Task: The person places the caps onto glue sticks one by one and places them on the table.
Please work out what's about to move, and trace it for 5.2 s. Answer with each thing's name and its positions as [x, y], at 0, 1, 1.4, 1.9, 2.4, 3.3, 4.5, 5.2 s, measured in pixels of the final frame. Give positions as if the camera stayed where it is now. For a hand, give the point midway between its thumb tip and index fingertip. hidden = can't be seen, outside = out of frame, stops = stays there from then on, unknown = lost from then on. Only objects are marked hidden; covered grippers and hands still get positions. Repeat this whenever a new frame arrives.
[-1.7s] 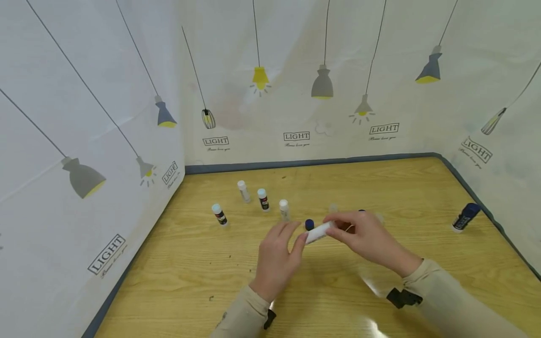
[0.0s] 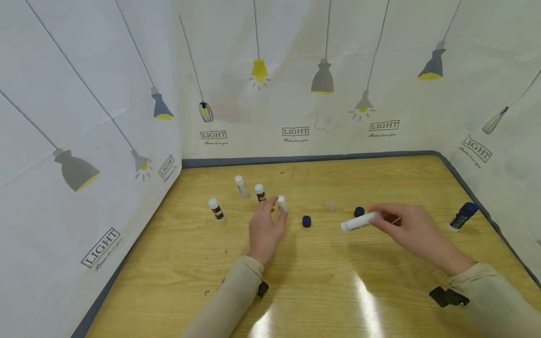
white glue stick with clear cap: [360, 222] [382, 221] [388, 222] [396, 221] [406, 217] [427, 211] [437, 217] [439, 215]
white glue stick: [282, 206] [282, 205] [282, 205] [281, 206] [276, 206] [274, 211] [269, 213] [269, 214]
left hand: [283, 203] [282, 200] [286, 203] [285, 205] [281, 204] [278, 209] [275, 212] [274, 213]
right hand: [364, 215] [384, 214] [390, 216] [397, 215] [406, 211] [422, 204] [431, 207] [432, 199]

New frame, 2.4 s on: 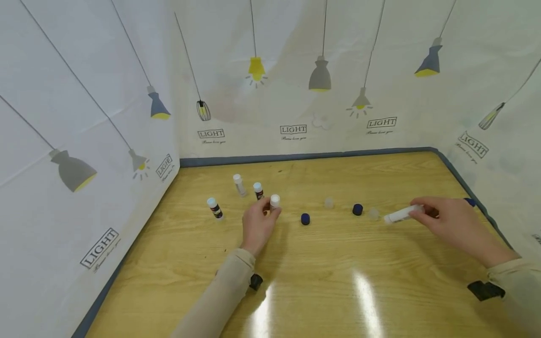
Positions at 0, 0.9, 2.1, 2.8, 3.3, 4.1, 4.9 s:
white glue stick with clear cap: [403, 214] [424, 208] [433, 213] stops
white glue stick: [275, 205] [273, 209] [268, 212] [268, 213] [269, 213] stops
left hand: [279, 203] [277, 208] [273, 210] stops
right hand: [403, 208] [420, 201] [428, 203] [429, 196] [421, 187] [387, 198] [365, 209]

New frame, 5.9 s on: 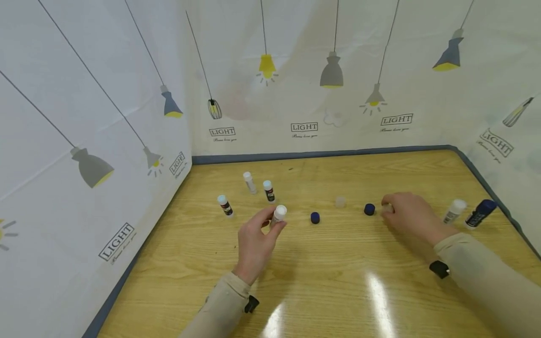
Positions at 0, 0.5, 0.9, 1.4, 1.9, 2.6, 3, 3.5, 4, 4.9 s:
white glue stick: [278, 216] [280, 215] [281, 215] [283, 212] [289, 208] [295, 207] [301, 208] [306, 210] [308, 212] [312, 216]
clear plastic cap: [386, 209] [384, 204] [381, 200] [366, 195] [351, 192] [338, 191] [330, 193] [323, 198] [320, 201] [319, 208]
left hand: [283, 214] [285, 214] [285, 213] [289, 210] [294, 206] [301, 204] [306, 206] [312, 208] [314, 210] [315, 215]
right hand: [376, 209] [374, 204] [370, 201] [356, 196] [343, 192] [331, 190] [322, 193] [316, 199] [314, 200] [314, 210]

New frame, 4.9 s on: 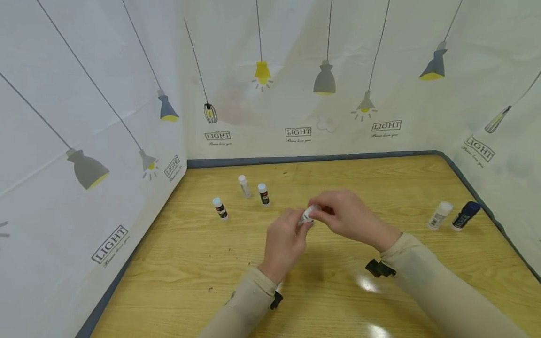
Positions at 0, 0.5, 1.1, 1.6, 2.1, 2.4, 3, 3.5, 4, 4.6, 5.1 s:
white glue stick: [306, 217] [308, 218] [316, 216] [335, 210] [351, 203] [361, 201] [381, 197] [397, 204] [407, 212] [410, 215] [412, 216]
clear plastic cap: [313, 209] [315, 211] [324, 204] [343, 198] [360, 192] [370, 190] [393, 188] [408, 195] [416, 201] [416, 203] hidden
left hand: [309, 216] [311, 219] [304, 215] [296, 217] [292, 217] [290, 218] [284, 217] [279, 215] [277, 216] [274, 216] [261, 208]
right hand: [308, 211] [309, 211] [317, 205] [336, 199] [350, 195] [360, 192] [380, 189] [394, 195] [402, 201] [402, 203] [402, 197]

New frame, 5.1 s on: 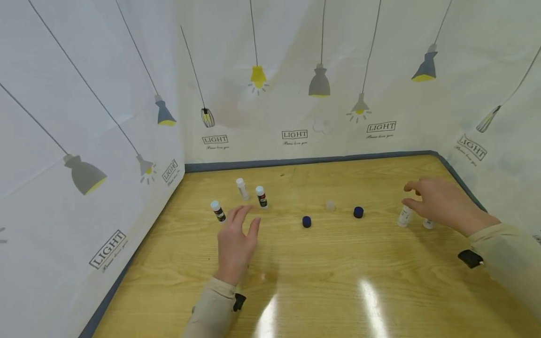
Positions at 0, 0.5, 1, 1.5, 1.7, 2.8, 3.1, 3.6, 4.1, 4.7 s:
dark blue glue stick: [218, 211] [218, 211] [218, 211] [218, 211] [216, 209] [212, 210] [214, 208] [223, 204] [231, 206] [234, 211]
left hand: [258, 210] [240, 200] [227, 193] [221, 194] [222, 197] [222, 207] [224, 205] [232, 202] [239, 205] [245, 211]
right hand: [397, 197] [388, 186] [378, 187] [370, 193] [366, 196] [351, 197] [343, 196] [328, 204] [309, 212] [301, 222]

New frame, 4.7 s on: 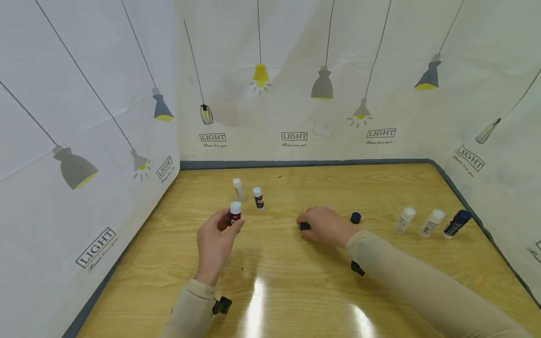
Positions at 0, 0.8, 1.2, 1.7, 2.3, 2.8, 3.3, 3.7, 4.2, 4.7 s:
dark blue glue stick: [235, 214] [236, 218] [238, 219] [243, 220] [247, 221] [260, 222] [269, 225] [273, 226] [276, 229] [276, 231]
dark blue cap: [304, 226] [304, 220] [306, 215] [309, 214] [309, 210] [300, 207] [292, 209] [289, 212] [288, 215] [288, 219]
left hand: [243, 213] [243, 216] [245, 216] [251, 217] [255, 217] [268, 218] [277, 221] [281, 222] [284, 224] [284, 225]
right hand: [298, 225] [299, 220] [299, 216] [302, 214] [304, 211] [294, 207] [287, 208] [284, 212] [284, 214] [284, 220]

